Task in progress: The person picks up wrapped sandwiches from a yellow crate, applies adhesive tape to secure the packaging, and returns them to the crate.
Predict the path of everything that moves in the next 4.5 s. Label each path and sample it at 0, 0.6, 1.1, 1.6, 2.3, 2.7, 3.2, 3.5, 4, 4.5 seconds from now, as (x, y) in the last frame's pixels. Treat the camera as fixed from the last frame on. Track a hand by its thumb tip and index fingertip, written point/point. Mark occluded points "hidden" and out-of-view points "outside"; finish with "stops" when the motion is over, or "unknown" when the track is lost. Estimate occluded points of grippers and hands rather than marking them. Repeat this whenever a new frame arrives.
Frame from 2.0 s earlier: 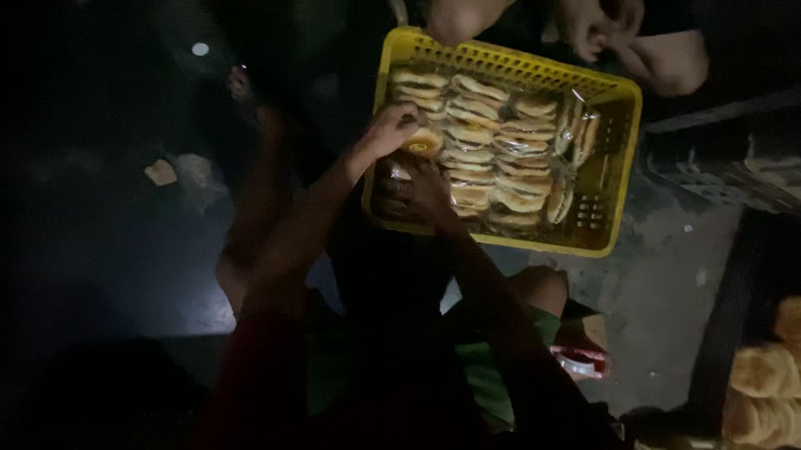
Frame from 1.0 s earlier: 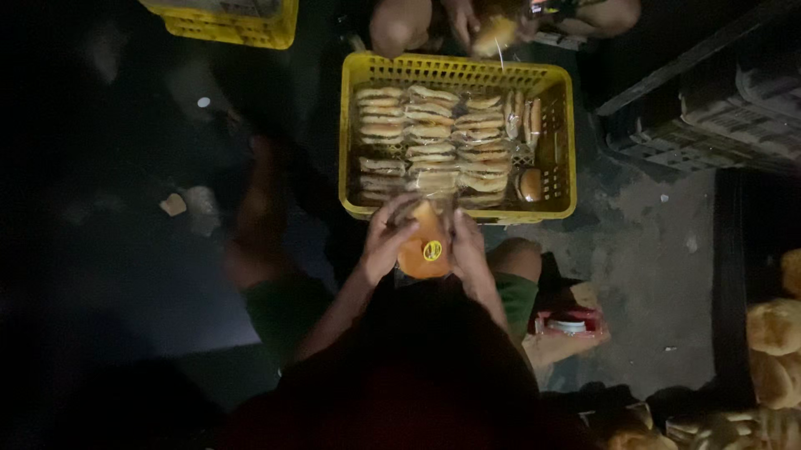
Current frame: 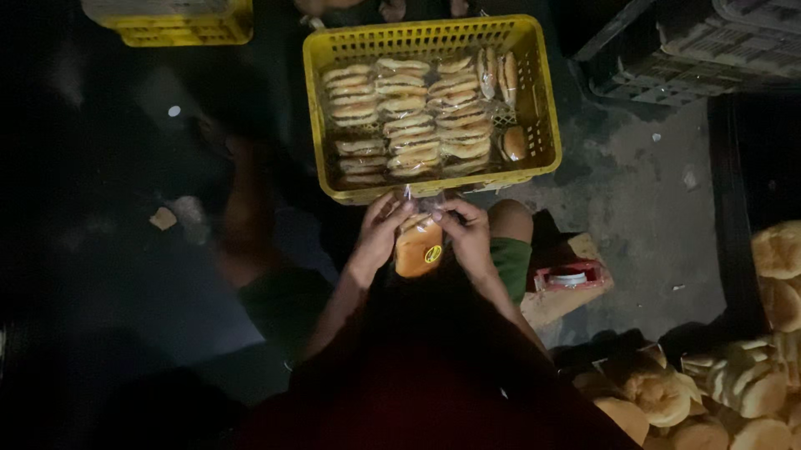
wrapped sandwich with yellow sticker: (418, 246) (430, 236) (448, 213) (464, 217) (456, 241) (448, 233) (436, 236) (416, 221) (402, 150) (355, 148)
wrapped sandwich with yellow sticker: (354, 114) (354, 114) (354, 114) (354, 114) (354, 114) (354, 114) (354, 114) (354, 114) (347, 116) (351, 93)
left hand: (412, 201)/(413, 202) (434, 212)/(431, 205) (446, 204)/(444, 205) (457, 216)/(455, 198) (447, 235)/(448, 221) (437, 232)/(438, 216) (432, 225)/(429, 211) (420, 228)/(415, 209) (348, 105)/(340, 99) (307, 73)/(306, 70)
right hand: (435, 215)/(435, 212) (447, 209)/(460, 203) (462, 207)/(466, 202) (567, 267)/(552, 275) (538, 279)/(532, 284) (543, 283)/(544, 292) (447, 235)/(457, 219) (424, 226)/(431, 209) (398, 168)/(407, 147) (365, 145)/(365, 134)

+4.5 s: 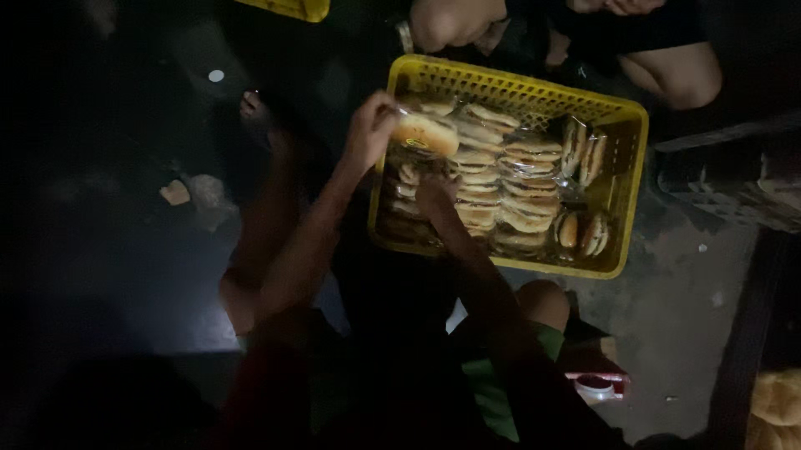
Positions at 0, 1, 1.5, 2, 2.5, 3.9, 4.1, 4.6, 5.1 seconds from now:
wrapped sandwich with yellow sticker: (409, 185) (417, 169) stops
wrapped sandwich with yellow sticker: (427, 132) (454, 306) (448, 326) (465, 341) (496, 343) (501, 347) (503, 349) (476, 329) (469, 282)
left hand: (395, 117)/(394, 113) (465, 347)/(470, 293) (469, 331)/(474, 298) (495, 328)/(492, 310) (515, 330)/(513, 325) (505, 342)/(513, 326) (508, 347)/(515, 330) (483, 333)/(487, 322) (475, 284)/(471, 264)
right hand: (421, 185)/(424, 170) (493, 286)/(478, 285) (482, 322)/(482, 310) (507, 329)/(521, 327) (537, 335)/(540, 346) (577, 397)/(574, 385) (528, 361)/(534, 347) (497, 326)/(510, 312) (495, 296)/(507, 283)

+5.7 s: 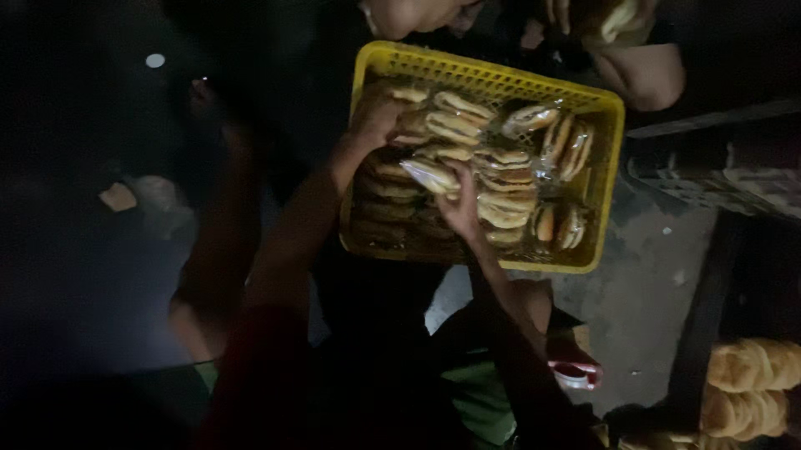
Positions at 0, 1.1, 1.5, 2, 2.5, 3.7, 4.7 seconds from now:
wrapped sandwich with yellow sticker: (432, 176) (414, 149) stops
wrapped sandwich with yellow sticker: (407, 125) (464, 378) (469, 407) (498, 429) (522, 401) (528, 409) (517, 293)
left hand: (403, 117)/(396, 106) (456, 344)/(462, 314) (473, 363)/(478, 335) (497, 353)/(498, 343) (509, 353)/(498, 347) (504, 364)/(516, 344) (480, 235)/(481, 230)
right hand: (433, 187)/(447, 159) (501, 314)/(485, 322) (485, 353)/(483, 338) (507, 356)/(511, 349) (517, 352)/(517, 346) (549, 377)/(548, 375) (499, 295)/(505, 278)

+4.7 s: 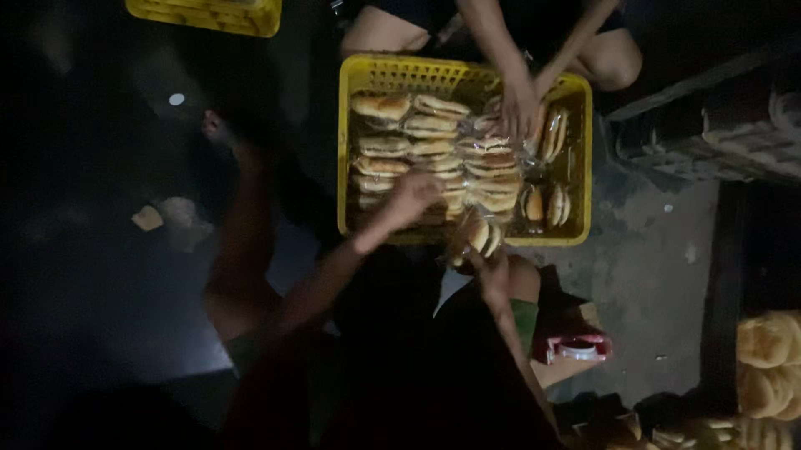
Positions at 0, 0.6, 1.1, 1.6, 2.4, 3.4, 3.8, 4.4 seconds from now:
wrapped sandwich with yellow sticker: (478, 236) (429, 141) hidden hidden hidden hidden hidden hidden
wrapped sandwich with yellow sticker: (382, 108) (383, 63) (353, 156) (424, 233) (431, 289) (463, 299) (447, 307) (438, 304)
left hand: (442, 193)/(443, 190) (376, 72)/(364, 59) (325, 137)/(326, 123) (406, 238)/(413, 203) (440, 274)/(436, 245) (481, 298)/(476, 297) (457, 307)/(469, 296) (451, 306)/(461, 291)
right hand: (468, 248)/(474, 235) (420, 154)/(438, 131) (371, 136)/(374, 128) (460, 213)/(448, 219) (457, 278)/(459, 264) (492, 296)/(495, 296) (560, 339)/(576, 346) (564, 349)/(556, 346)

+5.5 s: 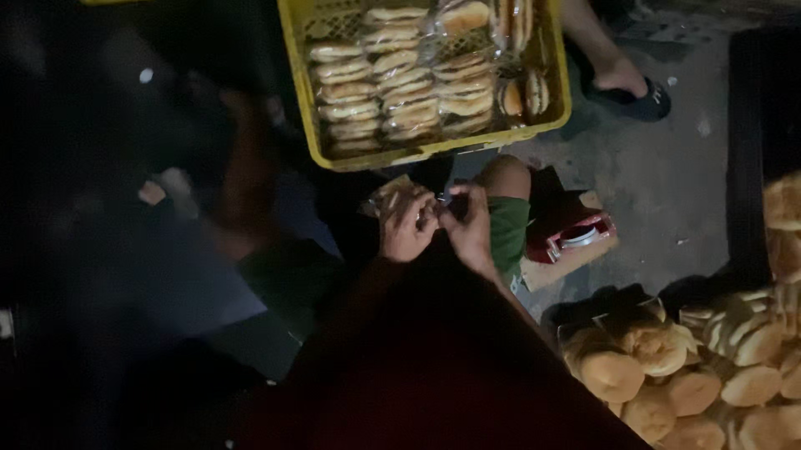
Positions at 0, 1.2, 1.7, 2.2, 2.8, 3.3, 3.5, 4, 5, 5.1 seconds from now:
wrapped sandwich with yellow sticker: (407, 200) (317, 8) stops
wrapped sandwich with yellow sticker: (412, 127) (412, 127) (405, 132) (410, 194) (397, 214) (411, 217) (416, 214) (446, 198) (453, 202) (442, 199)
left hand: (430, 210)/(431, 192) (391, 122)/(385, 121) (393, 135)/(393, 134) (393, 199)/(389, 154) (401, 205)/(400, 179) (406, 176)/(410, 170) (420, 182)/(419, 175) (446, 180)/(441, 179) (453, 193)/(451, 175) (449, 190)/(448, 173)
right hand: (440, 203)/(445, 193) (440, 179)/(441, 175) (428, 165)/(419, 168) (443, 157)/(431, 159) (412, 189)/(402, 188) (420, 185)/(419, 181) (429, 181)/(441, 174) (455, 183)/(460, 184) (524, 240)/(526, 244) (523, 231)/(524, 228)

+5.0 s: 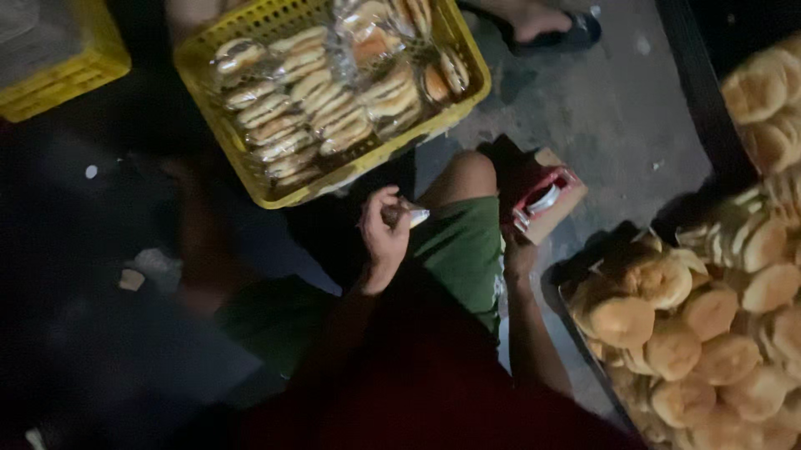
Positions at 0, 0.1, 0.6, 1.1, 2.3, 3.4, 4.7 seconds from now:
wrapped sandwich with yellow sticker: (405, 216) (394, 216) (383, 209) (374, 148) hidden hidden hidden
wrapped sandwich with yellow sticker: hidden hidden hidden hidden (379, 216) (366, 235) (406, 213)
left hand: (401, 209)/(393, 193) (397, 207)/(389, 192) (378, 200)/(371, 187) (335, 151)/(313, 130) (308, 220)/(324, 170) (357, 206)/(354, 197) (399, 201)/(394, 187)
right hand: (497, 226)/(501, 229) (490, 221)/(490, 217) (386, 209)/(388, 192) (379, 167)/(383, 140) (382, 166)/(367, 166) (367, 198)/(375, 191) (514, 228)/(511, 224)

